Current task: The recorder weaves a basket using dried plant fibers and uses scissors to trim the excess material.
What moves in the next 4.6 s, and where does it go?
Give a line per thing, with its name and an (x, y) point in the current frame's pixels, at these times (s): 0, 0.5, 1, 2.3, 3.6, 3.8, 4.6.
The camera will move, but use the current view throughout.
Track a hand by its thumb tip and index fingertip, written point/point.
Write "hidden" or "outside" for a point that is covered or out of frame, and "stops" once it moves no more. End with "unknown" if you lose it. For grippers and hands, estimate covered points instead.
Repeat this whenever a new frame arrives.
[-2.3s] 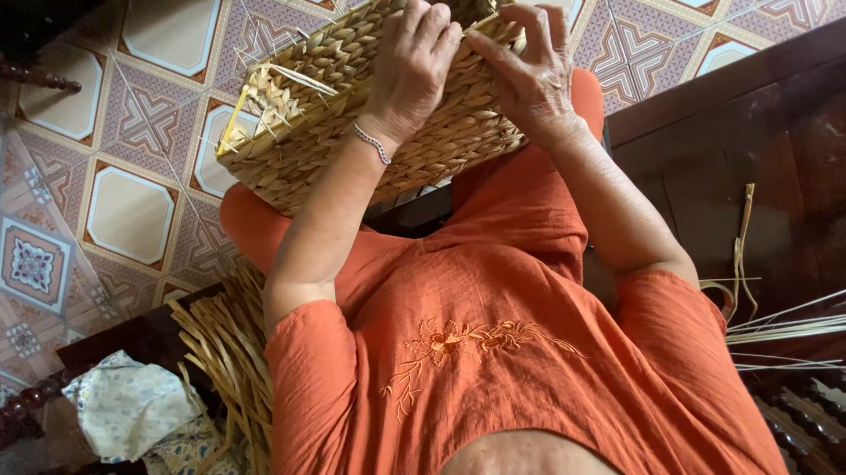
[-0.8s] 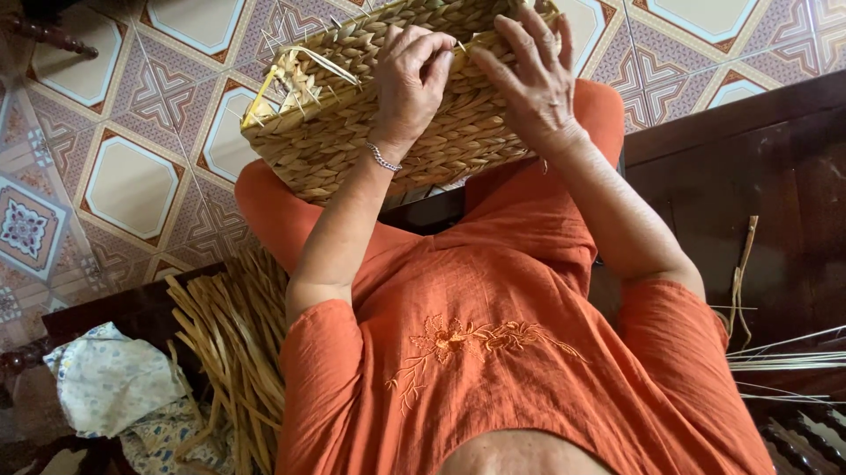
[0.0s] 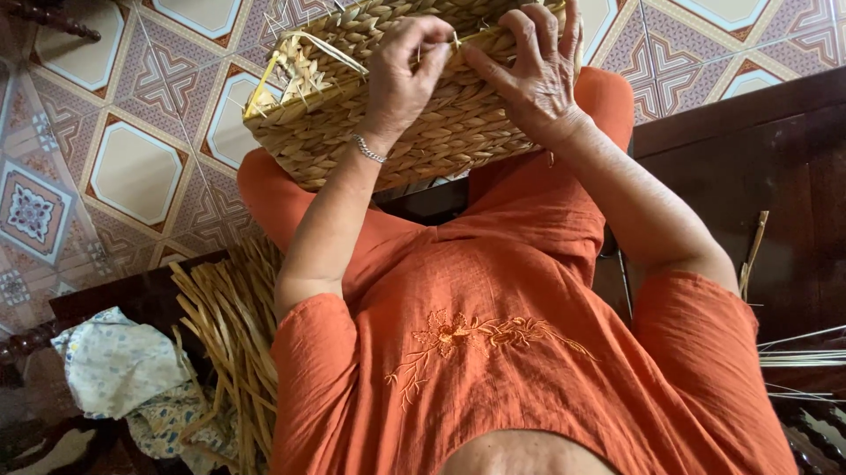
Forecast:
left hand: (447, 45)/(447, 31) (466, 45)/(473, 39) (469, 35)/(474, 13) (438, 27)/(446, 19) (423, 39)/(430, 27) (397, 46)/(396, 44) (349, 90)/(343, 74)
right hand: (502, 77)/(475, 57) (503, 68)/(476, 56) (520, 69)/(501, 42) (522, 73)/(494, 48) (522, 74)/(495, 46) (522, 71)/(494, 46) (509, 53)/(474, 33)

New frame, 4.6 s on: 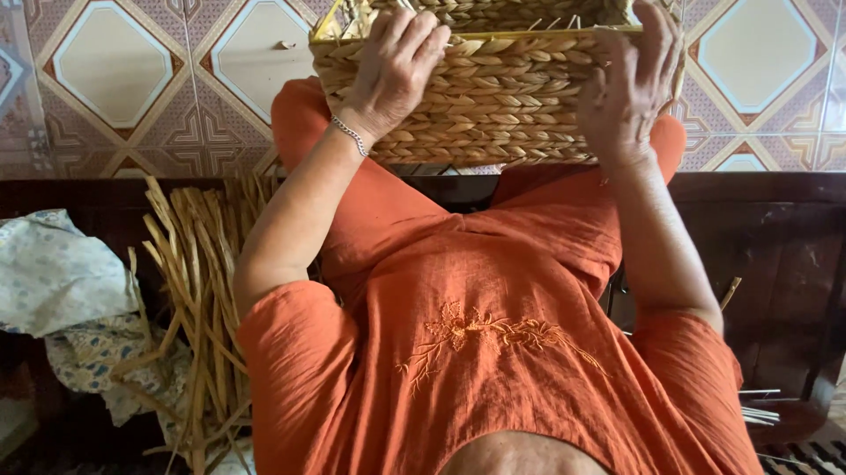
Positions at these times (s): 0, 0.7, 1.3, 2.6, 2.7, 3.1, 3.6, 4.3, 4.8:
woven rectangular basket: (492, 77) (493, 71) (493, 63) (507, 59) (509, 60) (514, 61) (508, 59) (496, 58) (447, 94)
dried plant fiber strand: (679, 79) (676, 78) (676, 65) (681, 64) (683, 64) (687, 66) (677, 68) (405, 78) (243, 84)
left hand: (438, 51)/(443, 32) (420, 40)/(426, 19) (404, 72)/(412, 43) (353, 54)/(376, 24) (353, 57)/(375, 28) (360, 66)/(379, 34) (372, 78)/(378, 40) (284, 63)/(269, 31) (373, 126)/(317, 71)
right hand: (611, 70)/(592, 38) (475, 70)/(448, 38) (464, 63)/(447, 36) (436, 63)/(406, 27) (443, 58)/(408, 32) (442, 62)/(412, 37) (435, 56)/(416, 27) outside outside

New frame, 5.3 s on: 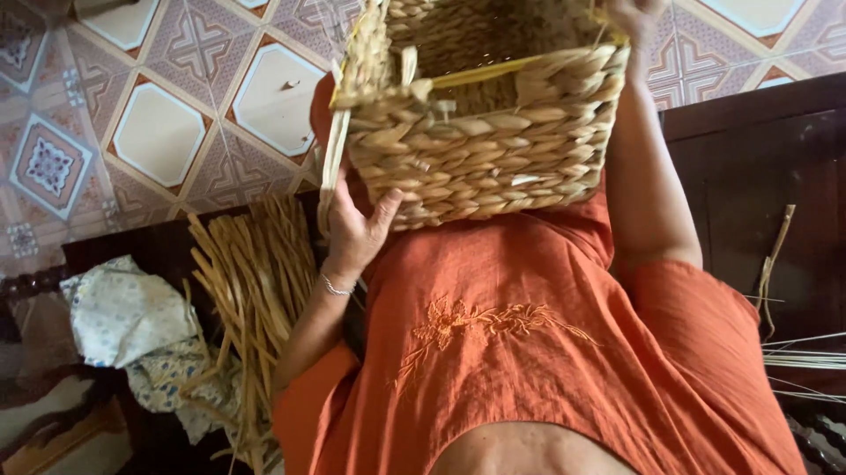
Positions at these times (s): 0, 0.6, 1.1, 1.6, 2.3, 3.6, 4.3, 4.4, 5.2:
woven rectangular basket: (476, 106) (484, 108) (483, 119) (480, 114) (476, 106) (509, 102) (530, 100) (529, 98) (563, 63)
dried plant fiber strand: (333, 158) (344, 145) (348, 137) (347, 151) (347, 149) (364, 81) hidden hidden hidden
left hand: (395, 192)/(343, 150) (490, 150)/(500, 145) (555, 61)/(564, 51) (545, 83)/(546, 76) (525, 98)/(541, 82) (395, 132)/(386, 102) (404, 100)/(407, 99) (407, 105)/(412, 103) (504, 23)/(499, 33)

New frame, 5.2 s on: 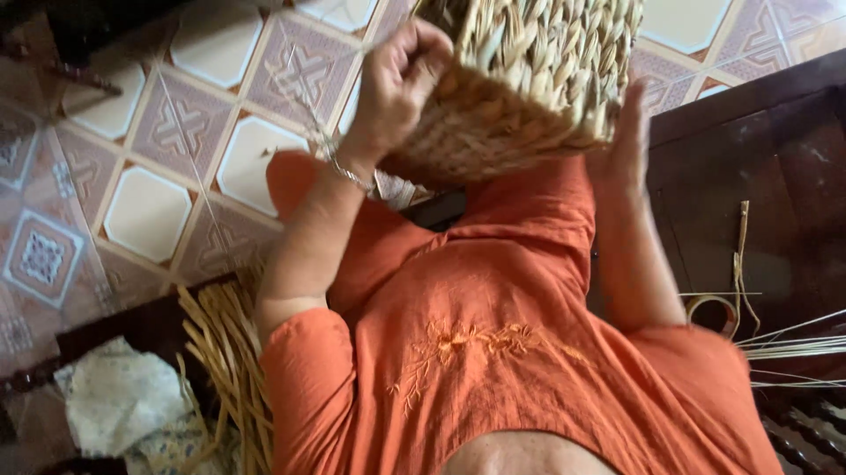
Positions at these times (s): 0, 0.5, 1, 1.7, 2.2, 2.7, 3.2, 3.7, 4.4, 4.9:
woven rectangular basket: (516, 79) (518, 101) (475, 109) (471, 101) (486, 87) (471, 94) (461, 90) (475, 98) stops
dried plant fiber strand: hidden hidden (486, 134) (427, 84) (420, 43) outside outside outside outside outside
left hand: (450, 51)/(449, 60) (556, 78)/(567, 79) (531, 26)/(545, 23) outside outside outside outside outside outside outside
right hand: (650, 83)/(641, 55) (678, 102)/(644, 77) outside/(613, 5) outside outside outside outside outside outside outside

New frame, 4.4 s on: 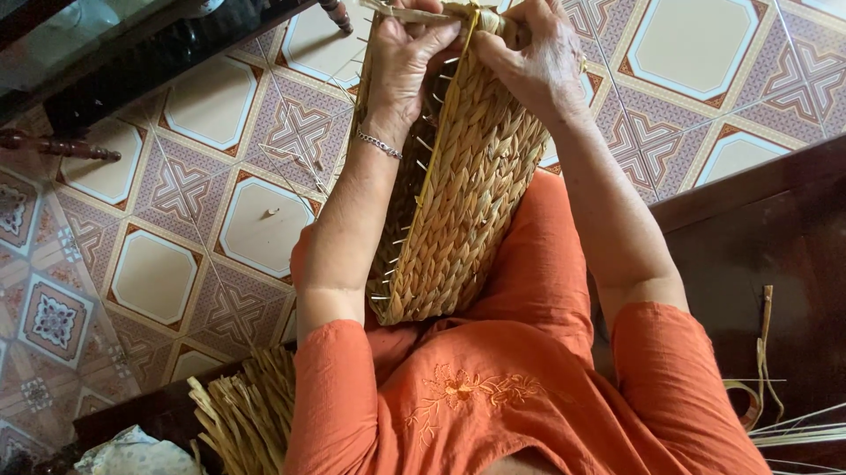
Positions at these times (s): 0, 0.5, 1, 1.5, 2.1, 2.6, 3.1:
woven rectangular basket: (456, 165) (453, 161) (449, 161) (448, 158) (442, 157) stops
dried plant fiber strand: (416, 15) (417, 9) (436, 12) (425, 10) (482, 36) (512, 106) (507, 115)
left hand: (451, 26)/(435, 11) (455, 24)/(453, 15) (460, 28)/(450, 18) (452, 19)/(454, 16) (461, 34)/(440, 6) (457, 35)/(450, 20) (455, 37)/(458, 27)
right hand: (484, 40)/(511, 23) (481, 39)/outside (483, 34)/(489, 20) (474, 17)/(484, 27) (519, 48)/(514, 45) (637, 194)/(637, 204) (539, 147)/(552, 129)

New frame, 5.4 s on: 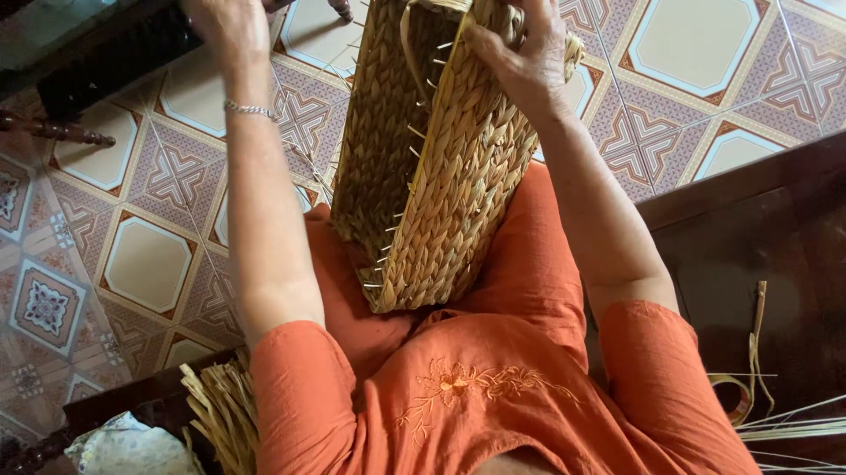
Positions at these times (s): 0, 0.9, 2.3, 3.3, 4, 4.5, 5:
dried plant fiber strand: hidden (403, 7) (453, 16) (503, 119) (445, 168) (395, 29) (397, 31)
left hand: outside (451, 23)/(437, 4) (461, 23)/(441, 2) (456, 43)/(461, 22) (450, 42)/(443, 27) (322, 2)/outside (292, 13)/(288, 6)
right hand: (472, 28)/outside (472, 28)/(495, 22) (498, 35)/(492, 26) (502, 123)/(502, 114) (480, 83)/(485, 95) (458, 59)/outside (473, 56)/(496, 3)

